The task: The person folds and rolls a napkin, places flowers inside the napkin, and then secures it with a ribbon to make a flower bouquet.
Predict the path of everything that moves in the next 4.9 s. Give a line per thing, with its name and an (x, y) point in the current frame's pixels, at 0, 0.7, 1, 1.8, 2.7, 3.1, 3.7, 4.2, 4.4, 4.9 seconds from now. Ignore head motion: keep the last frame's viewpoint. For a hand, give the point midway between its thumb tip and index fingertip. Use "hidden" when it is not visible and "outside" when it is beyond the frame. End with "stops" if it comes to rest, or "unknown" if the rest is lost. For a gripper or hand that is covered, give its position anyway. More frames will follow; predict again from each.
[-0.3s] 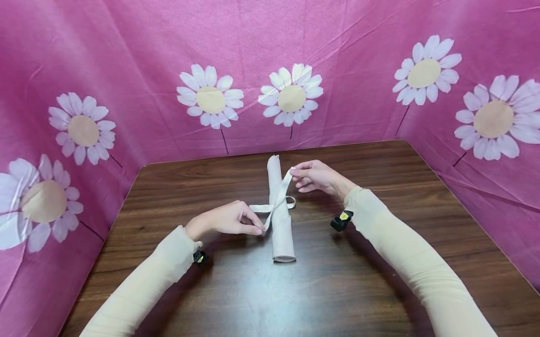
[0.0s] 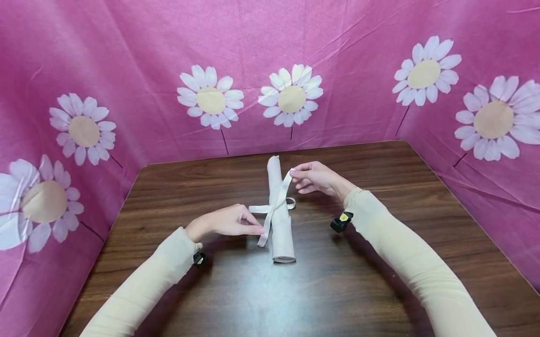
white ribbon: (275, 205) (275, 204) (276, 203) (278, 197) (279, 192) (281, 183) (278, 183) (279, 188) (280, 195) (280, 202)
left hand: (267, 238) (269, 212) (274, 219) (274, 206) (276, 191) (277, 184) (272, 184) (266, 195) (262, 200) (252, 209)
right hand: (296, 175) (293, 172) (295, 173) (301, 173) (305, 177) (318, 160) (314, 161) (320, 173) (327, 178) (341, 188)

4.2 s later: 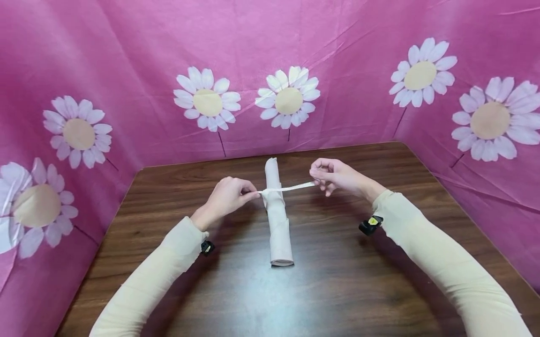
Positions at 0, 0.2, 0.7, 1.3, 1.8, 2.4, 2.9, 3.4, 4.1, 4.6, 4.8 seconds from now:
white ribbon: (277, 190) (278, 197) (278, 204) stops
left hand: (263, 197) (259, 202) (249, 212) (246, 215) (267, 206) (273, 208) (270, 211) (270, 211) (257, 228) (265, 237) (269, 236)
right hand: (317, 175) (325, 180) (338, 190) (340, 198) (302, 201) (289, 208) (289, 209) (291, 210) (320, 222) (306, 235) (295, 233)

